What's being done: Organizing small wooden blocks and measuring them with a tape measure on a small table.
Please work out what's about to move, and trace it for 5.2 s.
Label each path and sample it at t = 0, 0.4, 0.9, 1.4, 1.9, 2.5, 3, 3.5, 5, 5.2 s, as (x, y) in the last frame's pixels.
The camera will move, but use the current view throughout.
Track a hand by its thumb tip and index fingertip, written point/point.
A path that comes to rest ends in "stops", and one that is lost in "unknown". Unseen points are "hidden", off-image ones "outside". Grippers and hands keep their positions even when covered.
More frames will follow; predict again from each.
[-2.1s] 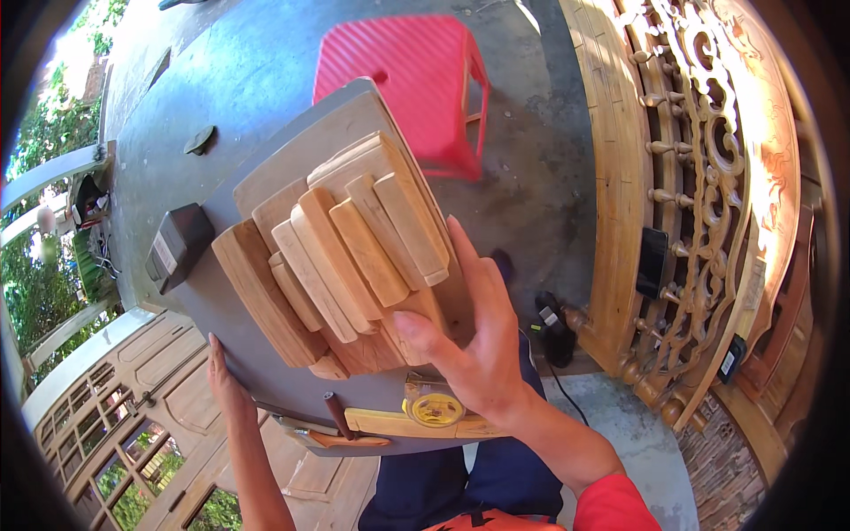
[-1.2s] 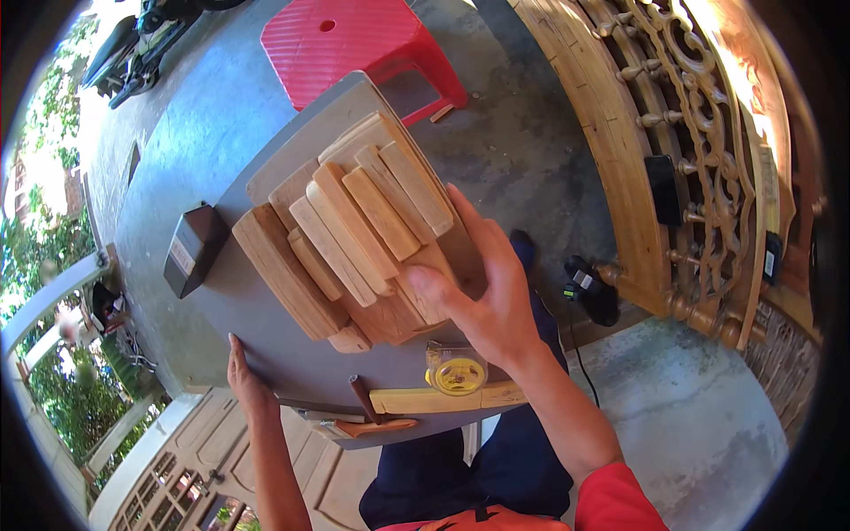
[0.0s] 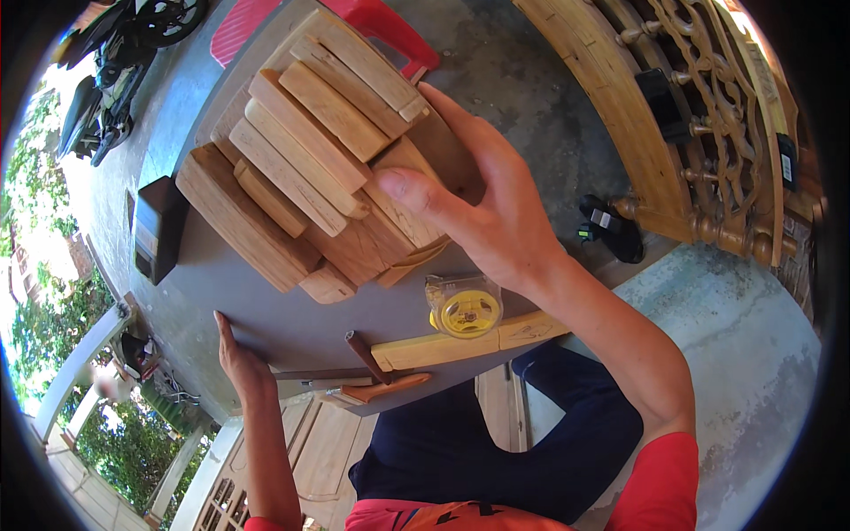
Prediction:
gray board with tools: (305, 285) (295, 260) (290, 256) (291, 266) (299, 251) (310, 264) (313, 264) (326, 261) (347, 307) (322, 313)
stack of small wooden blocks: (316, 159) (324, 127) (307, 127) (304, 160) (325, 144) (343, 183) (343, 198) (368, 187) (377, 269) (344, 279)
black box with label: (159, 228) (164, 211) (160, 214) (165, 221) (166, 199) (172, 200) (178, 195) (184, 190) (245, 296) (223, 298)
left hand: (220, 315)/(236, 303) (222, 304)/(237, 291) (221, 302)/(238, 290) (219, 305)/(234, 292) (218, 288)/(232, 278) (218, 290)/(231, 278) (220, 284)/(235, 275) (224, 283)/(235, 272) (288, 357)/(301, 357) (265, 359)/(277, 357)
right hand: (397, 189)/(429, 97) (418, 172)/(448, 88) (399, 176)/(434, 92) (394, 192)/(427, 110) (410, 184)/(450, 105) (425, 218)/(461, 137) (429, 232)/(470, 159) (446, 223)/(481, 151) (442, 297)/(458, 221) (406, 305)/(426, 232)

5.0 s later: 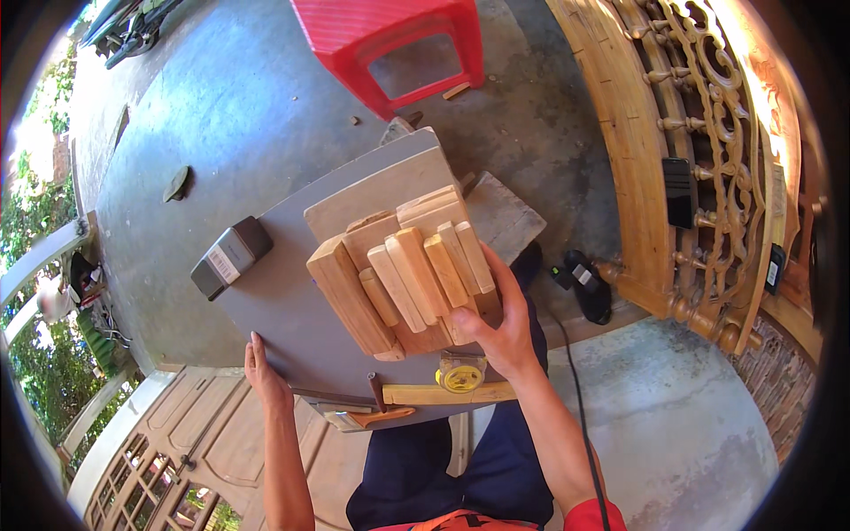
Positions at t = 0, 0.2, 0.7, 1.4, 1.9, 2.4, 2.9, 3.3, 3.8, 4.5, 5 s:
gray board with tools: (339, 299) (310, 298) (287, 289) (330, 282) (342, 272) (329, 262) (331, 266) (340, 268) stops
stack of small wooden blocks: (405, 272) (367, 271) (308, 248) (315, 229) (321, 219) (310, 217) (312, 221) (303, 222) stops
black box with label: (231, 258) (205, 252) (185, 255) (237, 264) (259, 252) stops
small worn wooden stool: (398, 130) (398, 130) (398, 130) (398, 130) (398, 130) (398, 130) (398, 130) (398, 130) (398, 130) (398, 130) (377, 170)
large cracked wooden block: (505, 219) (505, 219) (505, 219) (505, 219) (505, 219) (505, 219) (505, 219) (505, 219) (446, 185) (465, 192) (465, 192)
left hand: (255, 334)/(268, 338) (228, 330)/(241, 331) (212, 332)/(226, 316) (263, 325)/(273, 316) (276, 309)/(286, 308) (272, 299)/(281, 300) (274, 303)/(281, 303) (310, 244)/(314, 242) (397, 220)/(415, 235) (374, 198)/(386, 198) (296, 178)/(314, 173)
right hand: (457, 315)/(485, 246) (419, 315)/(451, 247) (364, 283)/(398, 209) (345, 231)/(360, 196) (342, 215)/(353, 196) (329, 214)/(340, 192) (329, 220)/(344, 197) (364, 188)/(368, 185) (478, 161)/(494, 151) (399, 159)/(416, 147) (406, 163)/(400, 156)

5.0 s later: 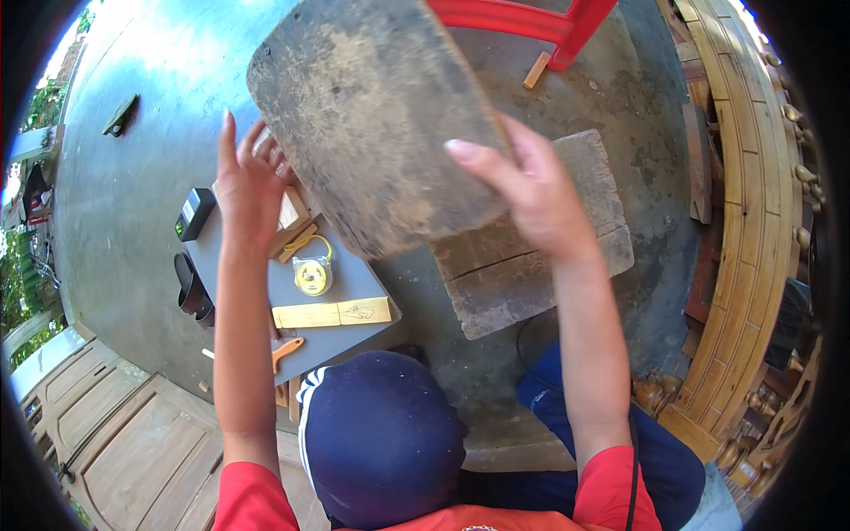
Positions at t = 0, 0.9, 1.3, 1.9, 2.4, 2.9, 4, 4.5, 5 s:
small worn wooden stool: (379, 122) (377, 168) (323, 189) (495, 163) (497, 231) stops
large cracked wooden block: (531, 246) (533, 247) (540, 207) (626, 155) (625, 163) (622, 170) (485, 159) (479, 163) (479, 163)
left hand: (236, 119)/(280, 119) (244, 138)/(293, 132) (213, 167)/(252, 163) (439, 96)/(450, 115) (583, 156)/(548, 138) (579, 132)/(561, 156) (352, 121)/(359, 133) (220, 226)/(249, 198) (230, 348)/(245, 348)
right hand: (462, 144)/(446, 128) (502, 189)/(498, 153) (463, 247)/(454, 198) (693, 157)/(708, 159) (689, 164)/(690, 173) (689, 175)/(686, 184) (602, 154)/(617, 155) (609, 253)/(637, 155) (367, 271)/(397, 250)

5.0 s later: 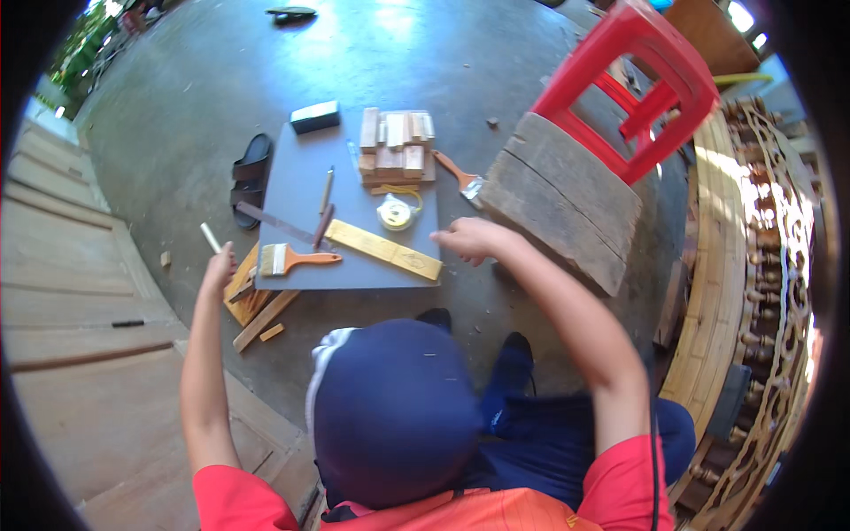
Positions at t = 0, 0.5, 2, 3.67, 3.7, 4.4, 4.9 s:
gray board with tools: (352, 206) (356, 202) (377, 113) (565, 218) (565, 218) (551, 214) (560, 216)
stack of small wooden blocks: (396, 145) (396, 145) (441, 34) (646, 206) stops
black box with label: (315, 117) (315, 117) outside (590, 104) (590, 104) (588, 90) (628, 70)
left hand: (240, 237)/(246, 250) (264, 221)/(276, 241) (200, 131)/(237, 152) (471, 177)/(481, 196) (468, 178)/(476, 196) (469, 165)/(469, 182) (452, 152)/(479, 180)
right hand: (446, 237)/(465, 244) (445, 202)/(446, 218) (506, 129)/(488, 141) (677, 267)/(681, 264) (678, 244)/(691, 236) (602, 109)/(610, 80) (705, 56)/(710, 52)

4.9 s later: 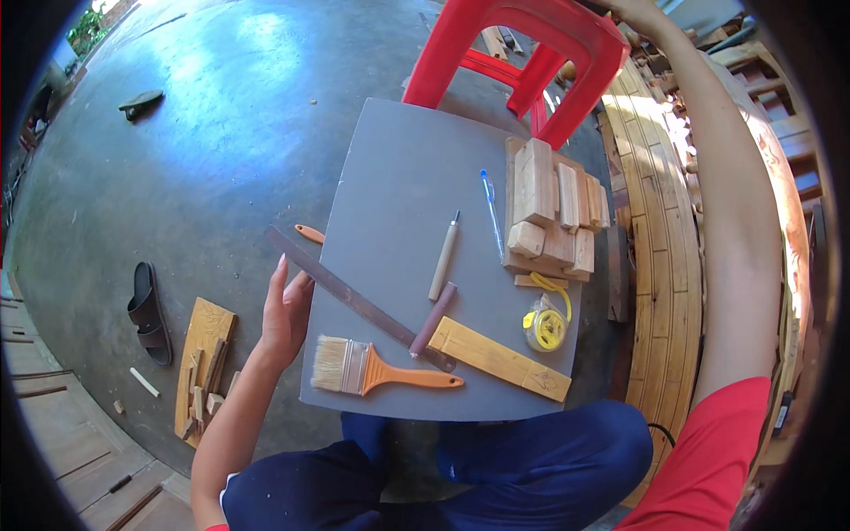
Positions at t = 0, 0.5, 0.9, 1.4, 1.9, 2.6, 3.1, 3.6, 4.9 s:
black box with label: (478, 55) (531, 13) outside stops
left hand: (286, 257)/(336, 261) (280, 268)/(331, 282) (249, 340)/(283, 337) (145, 425)/(155, 404) (138, 463)/(140, 436) (168, 456)/(174, 426) (229, 357)/(223, 349) (268, 308)/(251, 300) (338, 465)/(329, 467)
right hand: outside (590, 1)/outside (617, 81)/(634, 65) (603, 377)/(611, 347) (644, 407)/(649, 383) (656, 389)/(653, 372) (599, 306)/(597, 302) (568, 242)/(569, 241) (514, 416)/(525, 400)

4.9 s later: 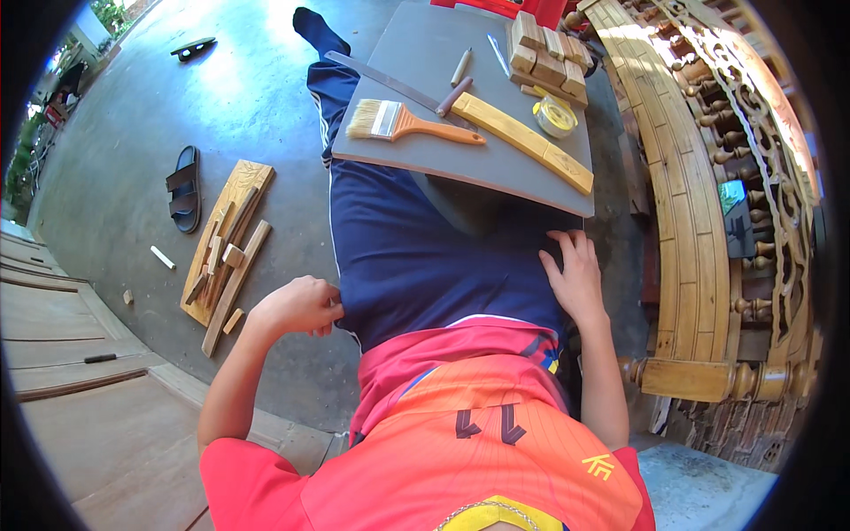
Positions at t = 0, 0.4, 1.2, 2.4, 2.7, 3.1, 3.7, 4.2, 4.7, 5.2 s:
gray board with tools: (467, 106) (467, 106) (468, 100) (473, 138) (475, 130) (464, 129) (454, 124) (471, 118) (473, 110) (471, 118)
stack of small wooden blocks: (547, 58) (547, 58) (549, 59) (555, 84) (560, 79) (557, 80) (541, 67) (554, 63) (560, 59) (556, 68)
left hand: (343, 309)/(332, 319) (393, 271)/(400, 266) (425, 147)/(426, 140) (398, 200)/(420, 196) (342, 186)/(376, 172) (342, 167)/(362, 162) (338, 170)/(355, 159) (332, 176)/(348, 164) (317, 178)/(347, 167) (338, 157)/(376, 148)
right hand: (551, 254)/(559, 235) (530, 275)/(527, 256) (526, 167)/(515, 159) (558, 219)/(532, 203) (606, 248)/(580, 230) (626, 236)/(602, 225) (621, 219)/(598, 216) (617, 224)/(597, 218) stops

